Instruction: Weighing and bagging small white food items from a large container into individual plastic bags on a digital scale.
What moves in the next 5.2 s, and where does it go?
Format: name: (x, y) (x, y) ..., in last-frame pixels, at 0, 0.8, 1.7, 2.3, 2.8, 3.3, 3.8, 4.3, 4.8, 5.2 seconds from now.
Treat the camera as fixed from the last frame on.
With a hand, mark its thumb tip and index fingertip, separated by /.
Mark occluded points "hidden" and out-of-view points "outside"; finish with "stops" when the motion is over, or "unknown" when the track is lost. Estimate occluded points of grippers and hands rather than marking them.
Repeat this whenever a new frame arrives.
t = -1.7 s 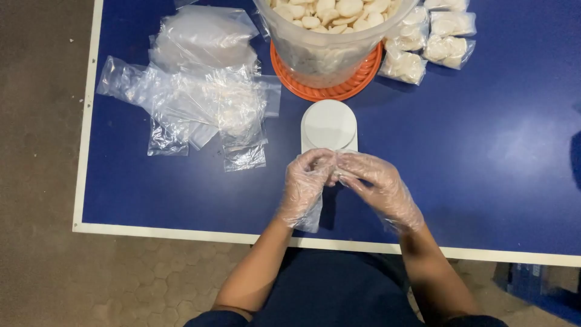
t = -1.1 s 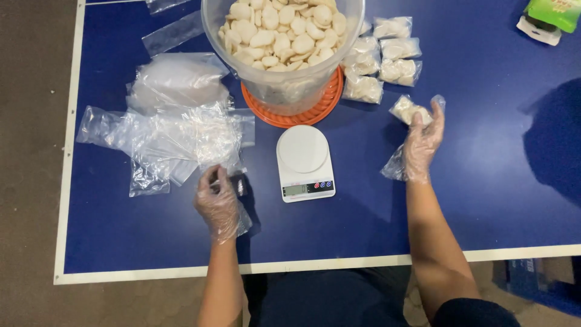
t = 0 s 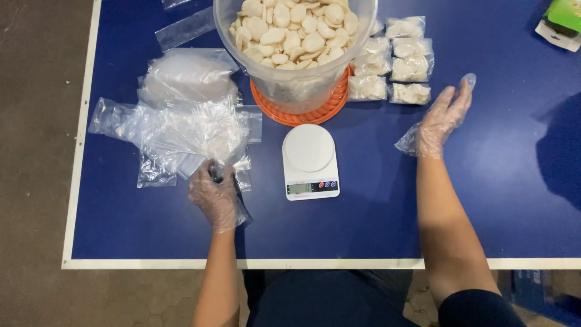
clear plastic bag: (221, 141) (219, 140) (215, 143) (238, 165) (314, 185) (315, 175) (313, 182) (317, 198) (329, 228) (334, 221)
left hand: (232, 167)/(213, 160) (221, 164)/(214, 162) (212, 166)/(200, 155) (242, 171)/(226, 166) (315, 203)/(314, 189) (318, 170)/(309, 166) (322, 177)/(306, 172) (332, 210)/(320, 170) (336, 215)/(335, 182) (318, 198)/(318, 206)
right hand: (452, 87)/(466, 78) (403, 101)/(406, 86) (415, 114)/(433, 95) (380, 140)/(397, 126) (321, 179)/(334, 139) (338, 168)/(341, 141) (318, 183)/(324, 175) (332, 185)/(333, 183) (336, 190)/(332, 193) (337, 175)/(332, 180)

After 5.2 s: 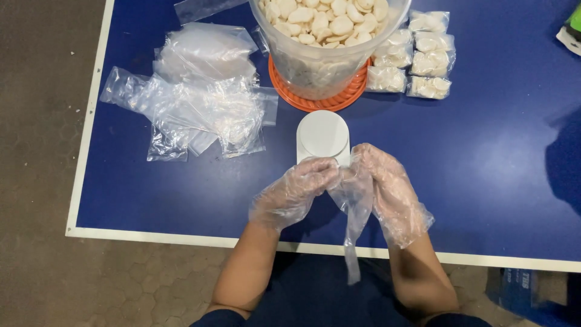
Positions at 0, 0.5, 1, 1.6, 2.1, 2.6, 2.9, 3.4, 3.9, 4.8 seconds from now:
clear plastic bag: (352, 200) (332, 210) (349, 199) (338, 186) (342, 165) (342, 167) (340, 162) (321, 155) (313, 155) (314, 157)
left hand: (340, 174)/(339, 183) (342, 167)/(343, 176) (333, 161)/(346, 159) (347, 217)/(365, 165) (332, 181)/(335, 140) (330, 162)/(325, 145) (327, 164)/(322, 144) (310, 153)/(297, 141) (309, 153)/(298, 138) (307, 155)/(301, 144)
right hand: (360, 153)/(354, 158) (355, 219)/(347, 210) (366, 186)/(353, 186) (353, 185)/(344, 174) (395, 176)/(386, 156) (356, 170)/(341, 129) (356, 141)/(352, 126) (323, 169)/(330, 160) (314, 175)/(319, 154) (325, 167)/(324, 148)

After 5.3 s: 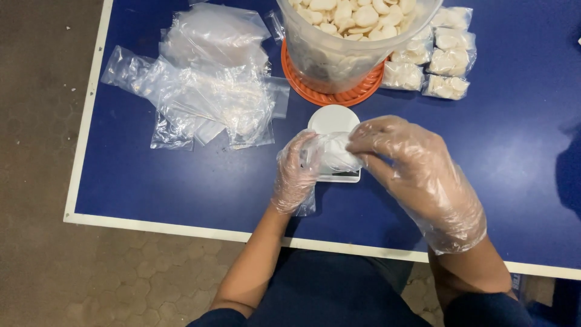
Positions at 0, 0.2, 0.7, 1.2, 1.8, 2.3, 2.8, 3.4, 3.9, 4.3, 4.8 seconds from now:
clear plastic bag: (330, 153) (326, 154) (318, 150) (278, 114) (286, 113) (290, 117) (290, 117) (288, 121) (291, 121) (288, 120) (294, 121)
left hand: (321, 149)/(312, 134) (325, 152)/(314, 135) (311, 144)/(308, 132) (284, 128)/(272, 120) (289, 130)/(280, 121) (291, 132)/(279, 117) (291, 133)/(283, 120) (298, 131)/(282, 124) (294, 139)/(285, 127) (294, 135)/(280, 123) (295, 134)/(283, 122)
right hand: (355, 156)/(349, 147) (338, 159)/(335, 149) (337, 154)/(331, 140) (398, 36)/(395, 28) (354, 18)/(348, 25) outside outside (291, 102)/(282, 98) (313, 315)/(254, 260) (307, 250)/(277, 226) (341, 42)/outside

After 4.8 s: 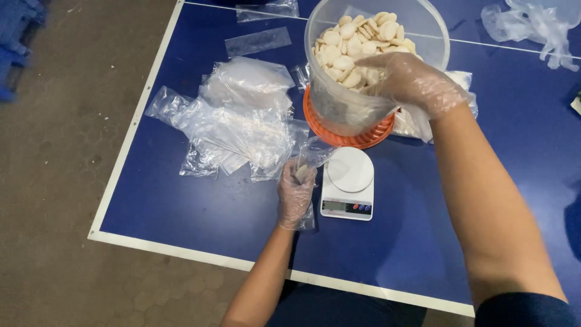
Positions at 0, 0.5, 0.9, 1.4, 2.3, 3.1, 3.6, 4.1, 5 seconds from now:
white food slice: hidden hidden (355, 79) (378, 47) hidden hidden hidden hidden hidden
right hand: (361, 97)/(353, 63) (356, 75)/(350, 67) (353, 80)/(349, 80) (378, 48)/(381, 41) (388, 70)/(387, 60) (374, 83)/(369, 65) (394, 54)/(377, 50) (372, 52)/(391, 56) (384, 90)/(387, 81)

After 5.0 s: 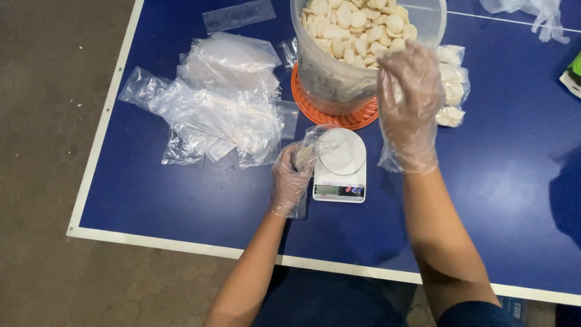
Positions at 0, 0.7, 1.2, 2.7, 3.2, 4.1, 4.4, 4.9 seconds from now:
right hand: (380, 67)/(384, 56) (355, 61)/(347, 42) (360, 32)/(357, 31) (365, 57)/(359, 53) (334, 38)/(323, 24) unknown

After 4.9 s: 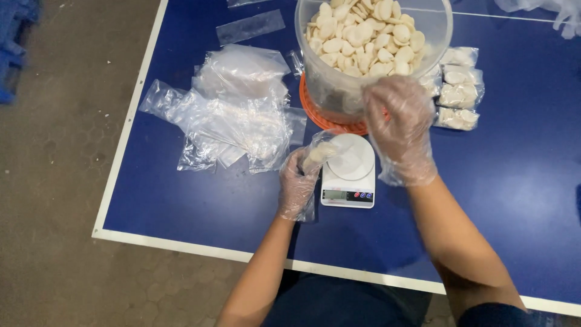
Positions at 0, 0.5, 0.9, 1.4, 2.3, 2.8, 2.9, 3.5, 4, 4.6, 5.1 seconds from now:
white food slice: hidden hidden hidden hidden hidden hidden hidden (370, 40) (380, 16) (342, 135) hidden
right hand: (364, 95)/(364, 91) (421, 51)/(394, 33) (395, 33)/(383, 25) unknown

